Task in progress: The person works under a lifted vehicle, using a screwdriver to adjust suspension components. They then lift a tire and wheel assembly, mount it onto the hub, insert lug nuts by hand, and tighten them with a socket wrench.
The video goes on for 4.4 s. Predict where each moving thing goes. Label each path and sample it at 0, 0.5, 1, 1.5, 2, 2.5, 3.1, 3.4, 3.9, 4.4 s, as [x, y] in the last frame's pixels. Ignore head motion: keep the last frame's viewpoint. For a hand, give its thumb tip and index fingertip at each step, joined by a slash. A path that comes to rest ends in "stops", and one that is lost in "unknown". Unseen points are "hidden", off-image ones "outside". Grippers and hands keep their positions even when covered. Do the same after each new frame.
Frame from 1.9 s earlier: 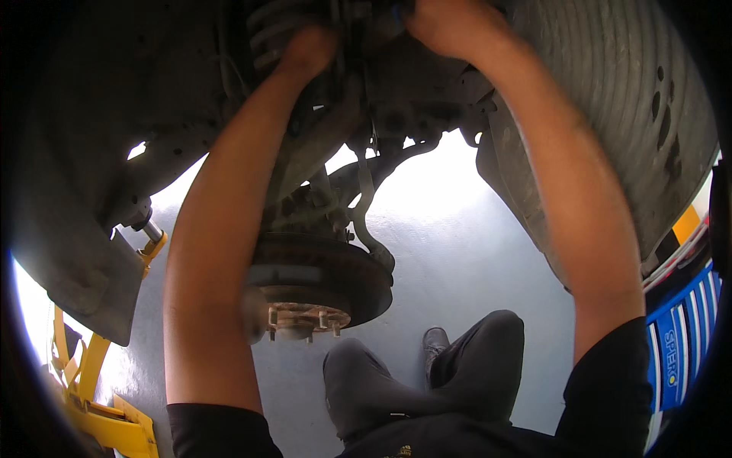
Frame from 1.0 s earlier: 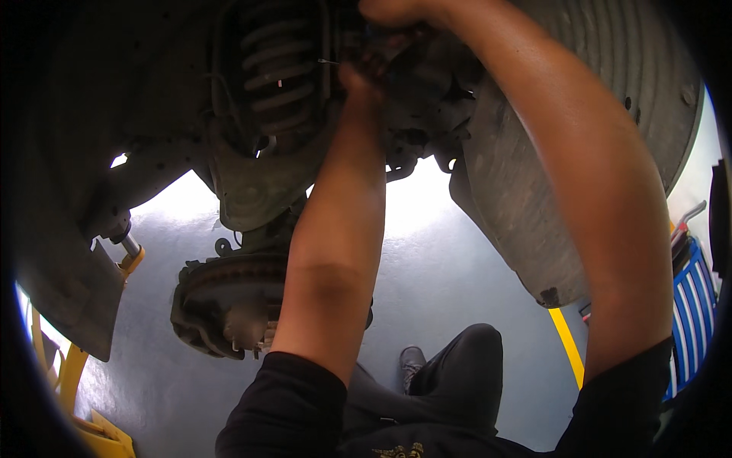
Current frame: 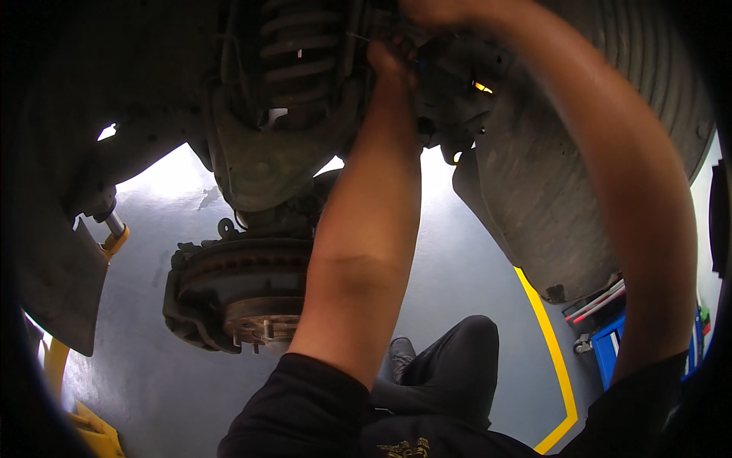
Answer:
Phillips screwdriver with blue and black handle: hidden [410, 20] [411, 16] [410, 14] hidden hidden hidden hidden [435, 24] [443, 16]
left hand: [382, 26]/[392, 29] [381, 35]/[393, 26] [390, 34]/[399, 27] [385, 30]/[395, 27] [384, 29]/[392, 32] [379, 24]/[389, 26] [375, 19]/[389, 15] [379, 16]/[389, 12] [368, 29]/[382, 24] [370, 29]/[382, 37]
right hand: [419, 29]/[420, 25] [422, 42]/[431, 31] [437, 26]/[442, 18] [441, 29]/[440, 17] [439, 29]/[437, 21] [427, 12]/[429, 6] [425, 13]/[426, 3] [428, 12]/[426, 0] [465, 30]/[463, 24] [449, 36]/[451, 33]

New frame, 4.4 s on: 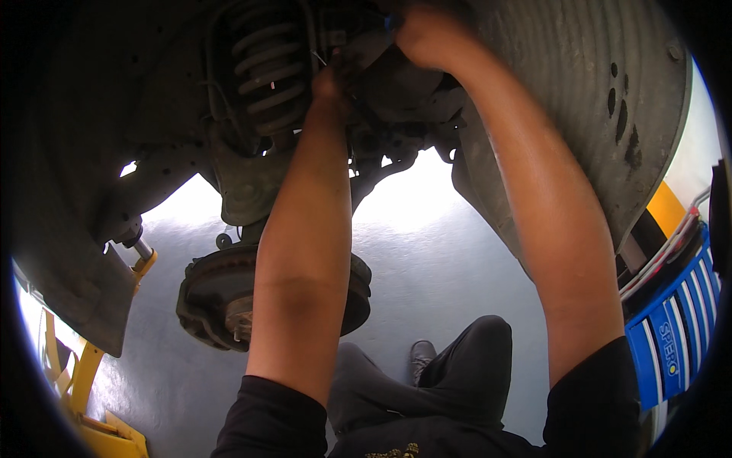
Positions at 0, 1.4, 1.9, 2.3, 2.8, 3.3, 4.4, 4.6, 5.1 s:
Phillips screwdriver with blue and black handle: [389, 22] [334, 24] [332, 29] [374, 85] [369, 86] [371, 82] stops
flathead screwdriver with dark handle: [323, 63] [289, 41] [291, 39] [293, 39] [308, 40] stops
left hand: [335, 49]/[351, 53] [295, 51]/[296, 41] [309, 44]/[302, 47] [309, 44]/[294, 45] [318, 46]/[315, 43] [310, 54]/[313, 51] [318, 50]/[313, 36] [316, 56]/[318, 36] [321, 49]/[321, 40]
right hand: [397, 40]/[403, 35] [334, 37]/[341, 23] [325, 44]/[333, 24] [369, 88]/[379, 86] [366, 92]/[375, 88] [369, 91]/[370, 85] [374, 83]/[377, 78] [374, 85]/[376, 78] [372, 90]/[372, 85]

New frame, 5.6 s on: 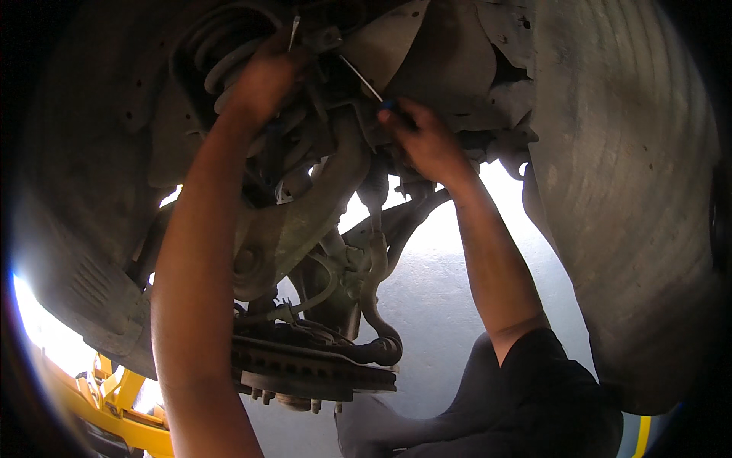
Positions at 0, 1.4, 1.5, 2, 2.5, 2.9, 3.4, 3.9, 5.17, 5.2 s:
Phillips screwdriver with blue and black handle: [387, 105] hidden hidden hidden hidden hidden [360, 6] [346, 9] [338, 2] [342, 4]
flathead screwdriver with dark handle: [291, 46] [275, 87] [273, 86] [313, 15] [315, 14] stops
left hand: [308, 53]/[306, 44] [302, 33]/[315, 27] [304, 36]/[312, 28] [324, 35]/[318, 38] [300, 31]/[290, 20] [319, 39]/[298, 24] [330, 31]/[312, 13] [304, 35]/[297, 17] [303, 44]/[291, 42] [304, 43]/[291, 43]
right hand: [383, 115]/[389, 107] outside outside outside outside outside [352, 34]/outside [340, 38]/outside [338, 24]/outside [335, 24]/outside

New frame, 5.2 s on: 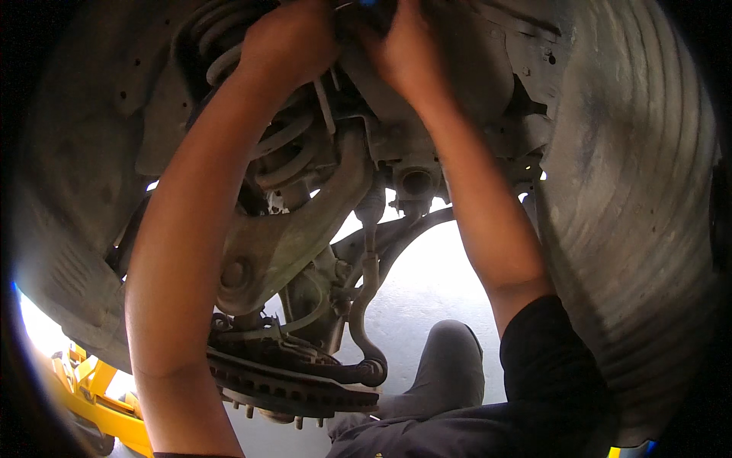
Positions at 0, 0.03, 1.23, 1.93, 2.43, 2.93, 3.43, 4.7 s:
Phillips screwdriver with blue and black handle: [367, 2] [372, 5] [396, 36] [380, 27] [369, 38] [367, 31] [398, 4] hidden
flathead screwdriver with dark handle: [340, 7] [340, 7] [286, 132] [301, 40] [300, 42] [301, 44] [244, 148] hidden
left hand: [320, 42]/[306, 38] [321, 41]/[307, 38] [329, 56]/[339, 60] [316, 55]/[316, 60] [306, 70]/[310, 68] [309, 70]/[313, 74] [283, 71]/[292, 68] [439, 425]/[448, 380]
right hand: [362, 26]/outside [360, 26]/outside [346, 57]/[350, 55] [351, 35]/[374, 29] [357, 45]/[366, 18] [355, 44]/[364, 14] [355, 17]/[386, 20] outside/[433, 442]

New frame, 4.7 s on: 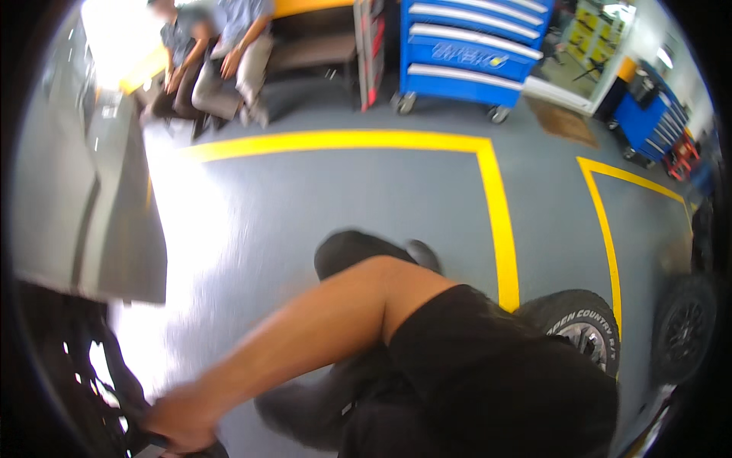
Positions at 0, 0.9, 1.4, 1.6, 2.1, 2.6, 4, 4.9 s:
flathead screwdriver with dark handle: hidden hidden hidden hidden hidden hidden [322, 324] [54, 346]
left hand: [142, 439]/[120, 422] [355, 140]/[349, 153] unknown
right hand: outside/[181, 439] outside unknown

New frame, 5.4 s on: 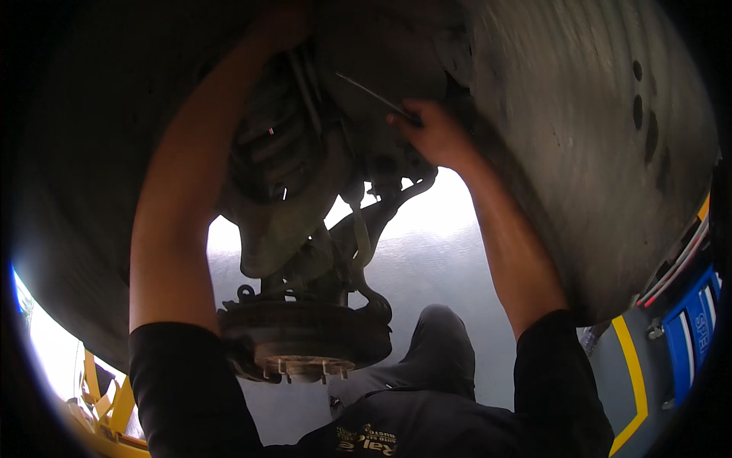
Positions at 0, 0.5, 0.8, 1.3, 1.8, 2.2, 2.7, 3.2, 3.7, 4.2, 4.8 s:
flathead screwdriver with dark handle: [392, 106] [370, 38] [348, 14] [335, 18] [331, 21] [330, 19] [327, 18] [324, 19] stops
left hand: [310, 16]/[311, 0] [276, 25]/[276, 19] [289, 30]/[287, 20] [299, 21]/[291, 8] [284, 21]/[279, 15] [278, 27]/[271, 28] [278, 14]/[275, 12] [279, 18]/[274, 16] [281, 13]/[275, 11] [274, 15]/[267, 12] [279, 21]/[275, 12]
right hand: [385, 119]/[397, 117] [355, 45]/[378, 28] [335, 21]/outside [335, 29]/[340, 17] [340, 28]/[339, 26] [332, 30]/[336, 28] [326, 30]/[333, 25] [322, 33]/[331, 26] [318, 26]/[333, 20] [330, 20]/[341, 8] [316, 27]/[329, 20]

